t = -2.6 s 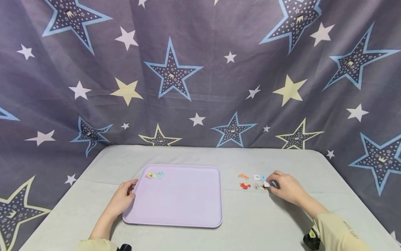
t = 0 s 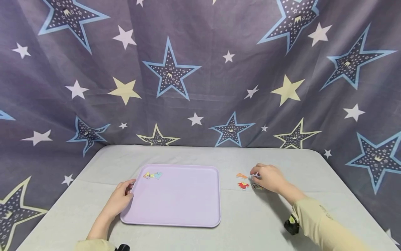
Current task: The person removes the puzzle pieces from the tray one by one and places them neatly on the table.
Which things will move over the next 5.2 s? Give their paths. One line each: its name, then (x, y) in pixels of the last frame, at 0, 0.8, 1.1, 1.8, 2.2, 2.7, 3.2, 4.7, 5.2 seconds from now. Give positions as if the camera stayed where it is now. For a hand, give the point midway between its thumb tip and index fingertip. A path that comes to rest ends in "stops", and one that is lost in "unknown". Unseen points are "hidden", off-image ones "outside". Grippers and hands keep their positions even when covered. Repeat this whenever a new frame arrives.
yellow and blue puzzle piece: (152, 176) (152, 176) (152, 176) (152, 176) (152, 176) (153, 176) (153, 177) (166, 177) (170, 178)
right hand: (247, 176) (210, 174) (195, 174) (165, 175) (157, 176) (154, 175) (154, 177) (166, 178) (169, 179)

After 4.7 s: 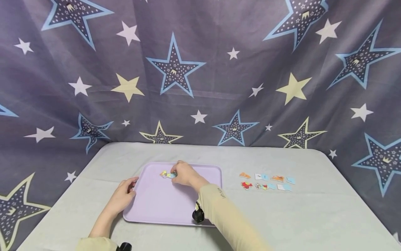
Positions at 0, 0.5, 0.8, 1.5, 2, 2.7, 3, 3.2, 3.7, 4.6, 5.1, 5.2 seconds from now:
yellow and blue puzzle piece: (169, 175) (173, 176) (176, 178) (190, 179) (206, 183) (226, 186) (236, 186) (243, 187) (259, 186) (279, 184) (290, 183) (293, 183)
right hand: (168, 176) (172, 177) (176, 178) (190, 178) (206, 181) (224, 184) (235, 184) (242, 186) (258, 184) (278, 183) (289, 183) (291, 183)

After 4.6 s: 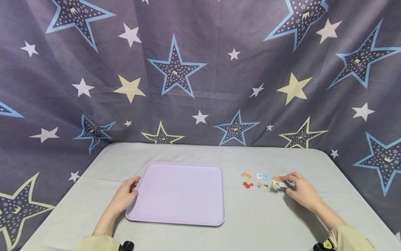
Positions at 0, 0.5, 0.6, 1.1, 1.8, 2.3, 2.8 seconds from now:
yellow and blue puzzle piece: (280, 184) (291, 183) (294, 183) (302, 186) stops
right hand: (279, 183) (290, 183) (292, 183) (299, 186) stops

